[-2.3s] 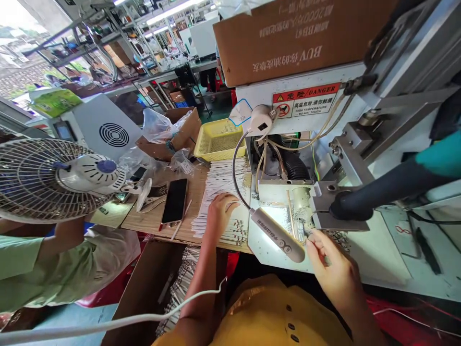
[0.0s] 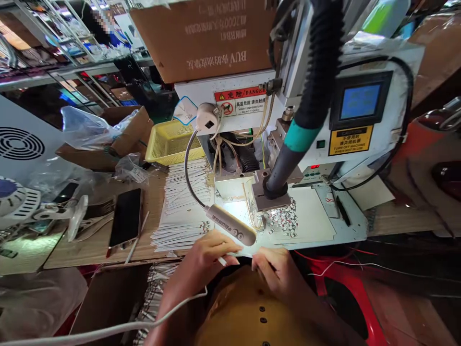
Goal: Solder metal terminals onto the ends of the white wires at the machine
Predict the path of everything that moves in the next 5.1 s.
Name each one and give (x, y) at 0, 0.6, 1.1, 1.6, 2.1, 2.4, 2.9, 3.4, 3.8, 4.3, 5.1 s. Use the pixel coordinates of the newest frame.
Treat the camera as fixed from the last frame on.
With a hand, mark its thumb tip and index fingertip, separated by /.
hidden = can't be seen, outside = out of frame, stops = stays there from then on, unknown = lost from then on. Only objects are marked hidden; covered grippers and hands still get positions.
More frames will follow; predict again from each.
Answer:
white wire: (235, 256) (184, 209) hidden hidden hidden hidden hidden hidden hidden hidden hidden
white wire: hidden hidden hidden (242, 218) (240, 218) (240, 218) (240, 218) (178, 228) hidden hidden hidden
white wire: hidden hidden hidden hidden hidden hidden hidden hidden hidden (183, 207) (241, 217)
left hand: (229, 252)/(236, 253) (193, 207)/(194, 201) (233, 232)/(238, 243) (247, 217)/(257, 225) (247, 219)/(255, 229) (250, 217)/(256, 234) (249, 218)/(257, 228) (182, 229)/(187, 226) (201, 205)/(203, 203) (193, 202)/(197, 203) (250, 217)/(249, 233)
right hand: (257, 255)/(260, 276) (294, 209)/(290, 210) (289, 218)/(285, 215) (263, 215)/(268, 227) (260, 217)/(271, 228) (261, 216)/(268, 227) (261, 216)/(268, 226) (299, 209)/(300, 211) (297, 210)/(300, 209) (293, 218)/(297, 216) (260, 215)/(267, 225)

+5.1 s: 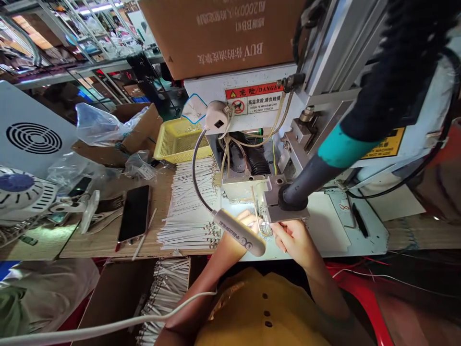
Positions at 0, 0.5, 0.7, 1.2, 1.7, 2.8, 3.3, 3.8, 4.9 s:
white wire: (248, 221) (248, 222) (247, 222) (183, 221) hidden hidden hidden hidden hidden
left hand: (258, 222)/(257, 238) (256, 222)/(255, 237) (259, 222)/(258, 239) (192, 224)/(197, 220) (199, 210)/(201, 208) (255, 222)/(255, 235) unknown
right hand: (269, 220)/(275, 230) (269, 221)/(276, 231) (269, 221)/(276, 231) (309, 218)/(310, 219) (315, 218)/(316, 216) (270, 220)/(276, 233) (269, 222)/(276, 232) (272, 228)/(275, 238) (289, 228)/(283, 225)

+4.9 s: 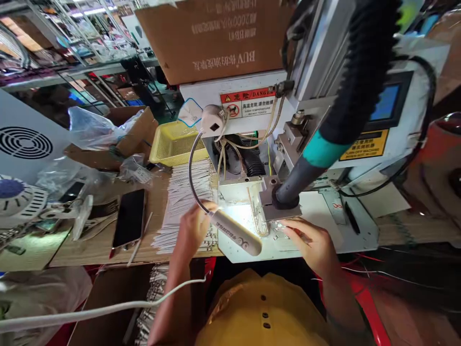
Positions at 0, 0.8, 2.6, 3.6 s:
white wire: (202, 209) (244, 222) (245, 222) hidden
left hand: (211, 213)/(219, 211) (251, 225)/(261, 236) (253, 223)/(257, 237) (218, 222)/(227, 220)
right hand: (285, 228)/(279, 225) (270, 221)/(274, 234) (266, 223)/(276, 235) (291, 220)/(290, 224)

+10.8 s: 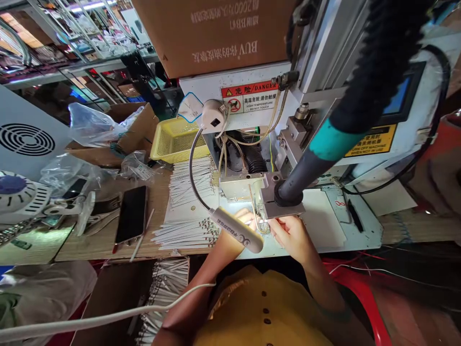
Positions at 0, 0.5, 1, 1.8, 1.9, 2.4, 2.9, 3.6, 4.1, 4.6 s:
white wire: hidden hidden hidden hidden (189, 206) (241, 214) (245, 219) (246, 220) (181, 226) hidden
right hand: (268, 217)/(275, 231) (268, 220)/(275, 231) (272, 223)/(275, 236) (305, 211)/(309, 211) (307, 212)/(309, 210) (274, 219)/(275, 230) (267, 217)/(275, 231) (266, 218)/(277, 231) (311, 224)/(309, 223) (307, 220)/(307, 214)

